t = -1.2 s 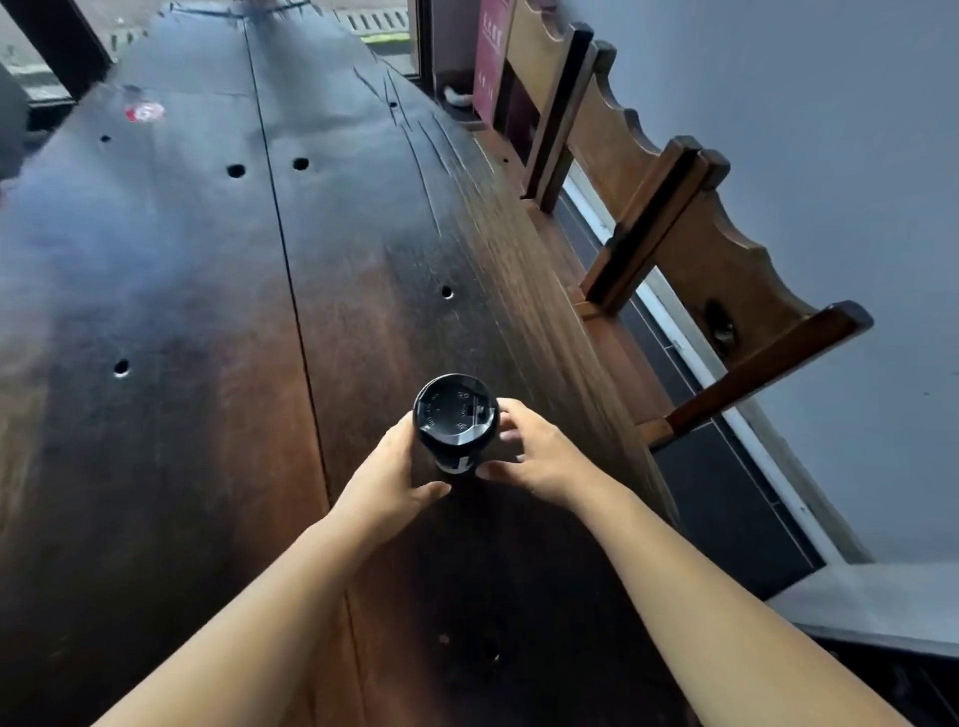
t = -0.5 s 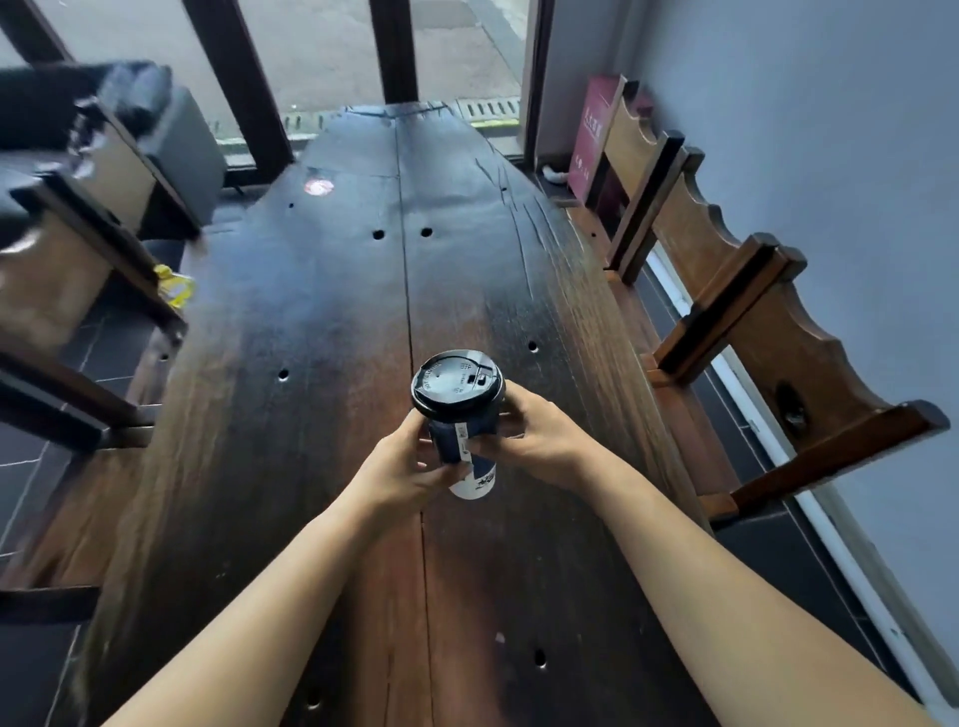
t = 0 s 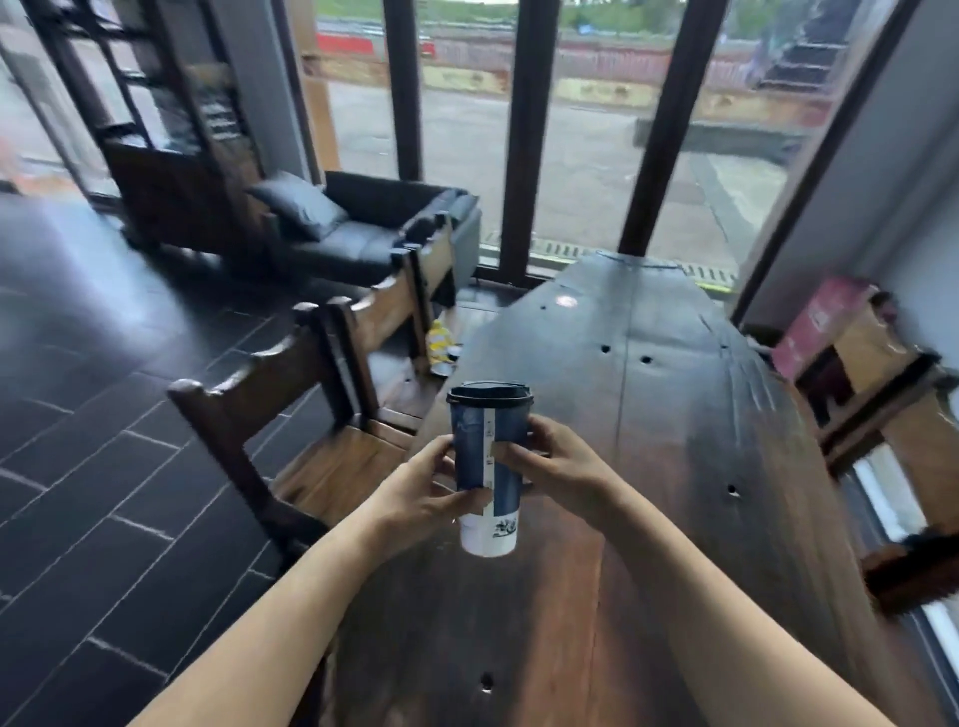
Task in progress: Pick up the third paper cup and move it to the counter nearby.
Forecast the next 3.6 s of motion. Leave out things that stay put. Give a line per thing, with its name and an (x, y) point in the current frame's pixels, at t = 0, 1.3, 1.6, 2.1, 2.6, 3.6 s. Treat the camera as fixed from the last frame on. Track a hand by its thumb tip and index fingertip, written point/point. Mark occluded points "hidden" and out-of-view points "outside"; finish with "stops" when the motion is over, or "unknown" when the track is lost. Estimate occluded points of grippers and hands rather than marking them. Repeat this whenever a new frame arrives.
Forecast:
blue and white paper cup with black lid: (490, 468) outside outside hidden hidden hidden
left hand: (491, 495)/(485, 449) outside outside unknown
right hand: (491, 447)/(490, 432) outside outside unknown

